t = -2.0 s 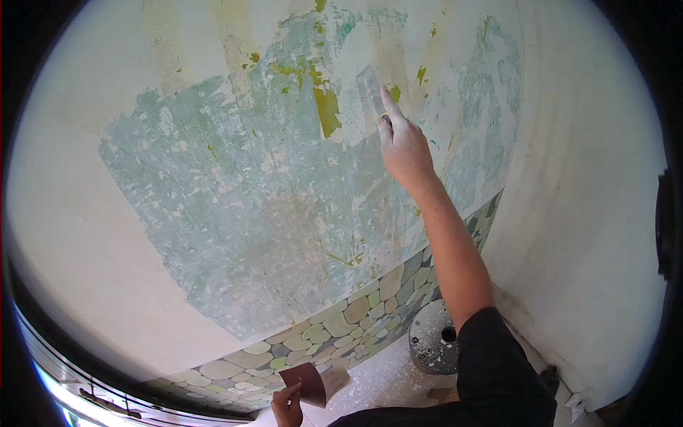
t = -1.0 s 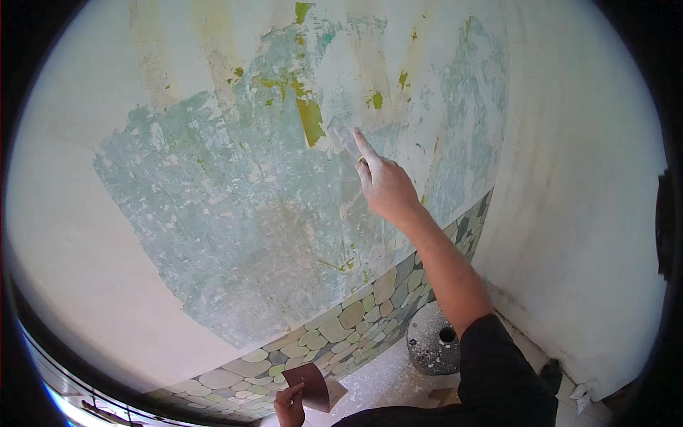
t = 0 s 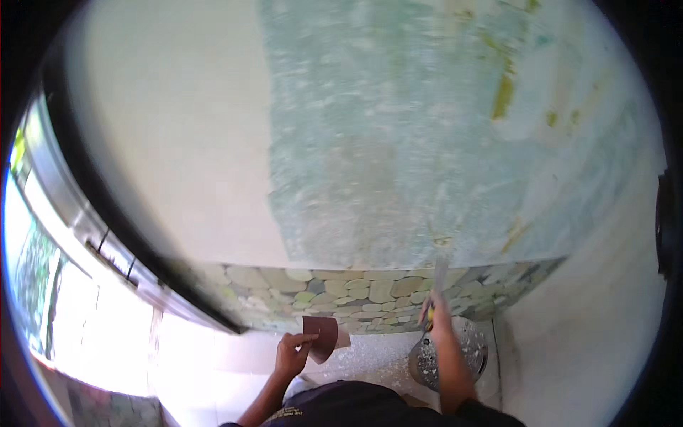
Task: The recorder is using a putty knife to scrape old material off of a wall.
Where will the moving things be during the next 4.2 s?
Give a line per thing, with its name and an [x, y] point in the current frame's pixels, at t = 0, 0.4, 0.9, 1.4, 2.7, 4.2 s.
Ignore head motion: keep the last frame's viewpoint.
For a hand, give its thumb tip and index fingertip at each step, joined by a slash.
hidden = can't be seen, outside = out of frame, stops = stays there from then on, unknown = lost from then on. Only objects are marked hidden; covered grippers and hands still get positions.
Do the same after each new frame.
metal putty knife: [435, 292] [364, 354] [326, 343] [306, 294] [310, 292] [313, 291]
reddish-brown sandpaper sheet: [322, 336] [292, 338] [249, 328] [211, 328] [221, 329] [230, 326]
left hand: [308, 344]/[312, 337] [283, 342]/[286, 337] [237, 334]/[236, 332] [200, 331]/[195, 328] [209, 334]/[202, 330] [217, 330]/[211, 327]
right hand: [430, 286]/[426, 295] [364, 351]/[360, 355] [322, 336]/[321, 345] [303, 289]/[301, 303] [306, 289]/[306, 304] [311, 287]/[311, 303]

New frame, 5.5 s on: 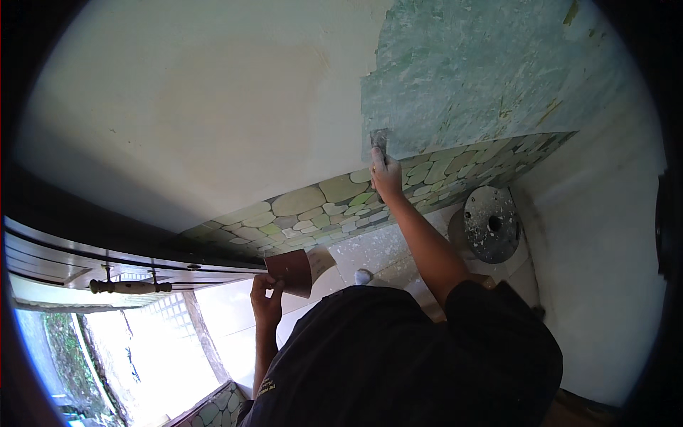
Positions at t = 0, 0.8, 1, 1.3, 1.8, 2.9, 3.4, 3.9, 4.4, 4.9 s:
metal putty knife: [379, 158] [374, 160] [378, 192] [387, 154] [389, 163] [406, 114] [420, 112] [419, 125] [401, 225] [362, 178]
reddish-brown sandpaper sheet: [293, 271] [280, 294] [279, 301] [275, 306] [296, 286] [308, 285] [302, 289] [302, 286] [313, 288] [329, 299]
left hand: [281, 283]/[272, 283] [268, 305]/[261, 305] [268, 311]/[260, 310] [265, 314]/[257, 313] [284, 299]/[277, 300] [295, 295]/[286, 295] [290, 297]/[282, 296] [291, 296]/[279, 289] [302, 303]/[281, 291] [321, 314]/[297, 304]
right hand: [374, 154]/[375, 175] [371, 153]/[372, 177] [375, 174]/[375, 197] [386, 143]/[383, 167] [386, 151]/[384, 174] [398, 94]/[397, 126] [417, 96]/[413, 126] [419, 107]/[415, 137] [397, 211]/[399, 232] [361, 179]/[363, 196]

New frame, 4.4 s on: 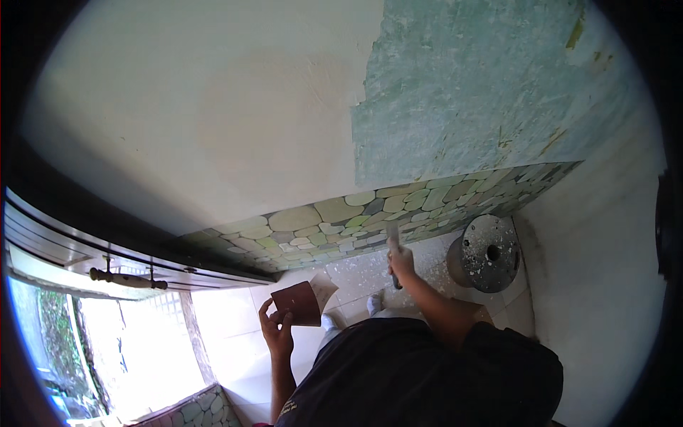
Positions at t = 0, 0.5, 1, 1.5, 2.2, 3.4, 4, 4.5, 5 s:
metal putty knife: [394, 251] [360, 201] [355, 196] [362, 206] [366, 182] [377, 187] [375, 204] [379, 207] [376, 221]
reddish-brown sandpaper sheet: [301, 303] [314, 315] [316, 313] [312, 310] [319, 306] stops
left hand: [288, 316]/[270, 302] [305, 328]/[283, 316] [307, 327]/[288, 316] [303, 325]/[297, 319] [309, 320]/[290, 307] [312, 321]/[295, 307] stops
right hand: [392, 237]/[392, 257] [358, 203]/[359, 219] [355, 194]/[355, 207] [360, 204]/[361, 213] [364, 183]/[364, 201] [372, 189]/[373, 207] [373, 202]/[375, 221] [375, 206]/[376, 222] [373, 213]/[377, 228]

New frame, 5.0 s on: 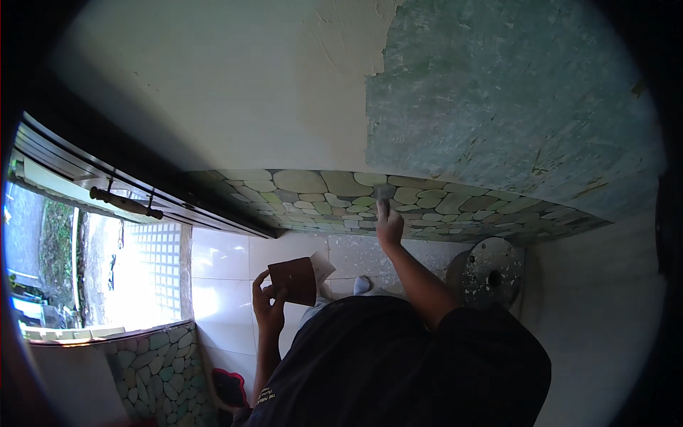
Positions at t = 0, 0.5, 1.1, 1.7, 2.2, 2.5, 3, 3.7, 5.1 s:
metal putty knife: [383, 206] [378, 189] [373, 193] [377, 247] [366, 215] [368, 211] [369, 205] [370, 189] [373, 203]
reddish-brown sandpaper sheet: [297, 280] [291, 282] [288, 280] [291, 270] [272, 262] [258, 266] [252, 269] [251, 267] [254, 263]
left hand: [286, 291]/[269, 272] [280, 292]/[263, 273] [276, 291]/[272, 282] [279, 278]/[277, 273] [259, 272]/[253, 258] [247, 272]/[237, 253] [240, 279]/[229, 260] [239, 277]/[229, 257] [242, 272]/[231, 251]
right hand: [381, 198]/[382, 213] [372, 188]/[373, 198] [367, 192]/[368, 208] [373, 239]/[374, 241] [365, 205]/[362, 214] [367, 205]/[366, 221] [369, 199]/[365, 216] [369, 187]/[363, 205] [371, 194]/[367, 213]

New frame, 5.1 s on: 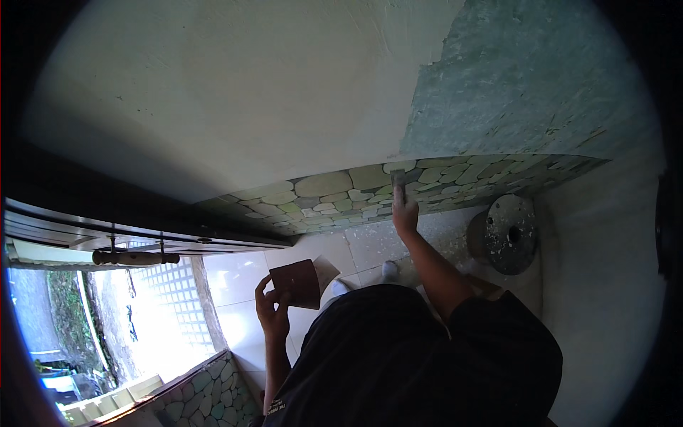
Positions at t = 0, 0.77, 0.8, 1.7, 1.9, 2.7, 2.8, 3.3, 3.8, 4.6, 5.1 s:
metal putty knife: [399, 190] [396, 181] [394, 177] [395, 179] [398, 188] [394, 187] [392, 180] [393, 181] [394, 184] [398, 184] [404, 179]
reddish-brown sandpaper sheet: [299, 283] [296, 286] [296, 287] [296, 289] [297, 290] [299, 298] [300, 298] [306, 294] stops
left hand: [288, 295]/[269, 277] [284, 300]/[266, 282] [285, 301]/[266, 282] [285, 300]/[265, 284] [286, 302]/[266, 286] [287, 313]/[278, 300] [288, 313]/[275, 299] [294, 307]/[277, 291] stops

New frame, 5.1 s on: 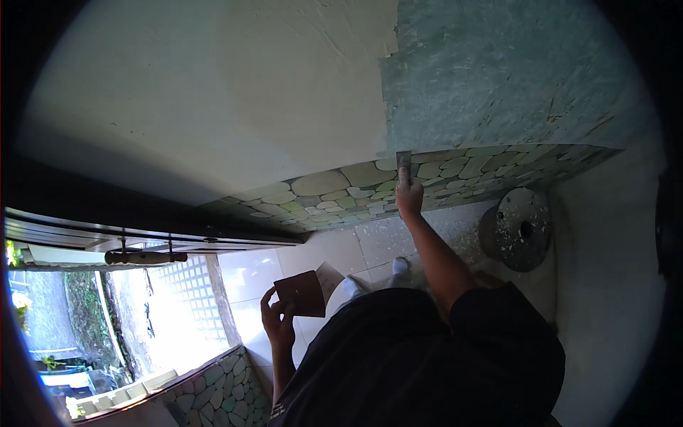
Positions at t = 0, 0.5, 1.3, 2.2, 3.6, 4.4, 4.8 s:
metal putty knife: [403, 175] [411, 187] [440, 185] [385, 192] [392, 171] [386, 163] [386, 161]
reddish-brown sandpaper sheet: [304, 292] [309, 290] [319, 281] [322, 291] [300, 290] stops
left hand: [292, 305]/[273, 288] [296, 305]/[277, 288] [306, 295]/[285, 278] [312, 306]/[292, 291] [291, 302]/[285, 292] [294, 303]/[279, 286] [292, 305]/[277, 288]
right hand: [402, 170]/[400, 190] [412, 174]/[407, 193] [441, 172]/[437, 192] [381, 189]/[383, 196] [391, 171]/[390, 187] [383, 160]/[384, 180] [382, 159]/[382, 178]

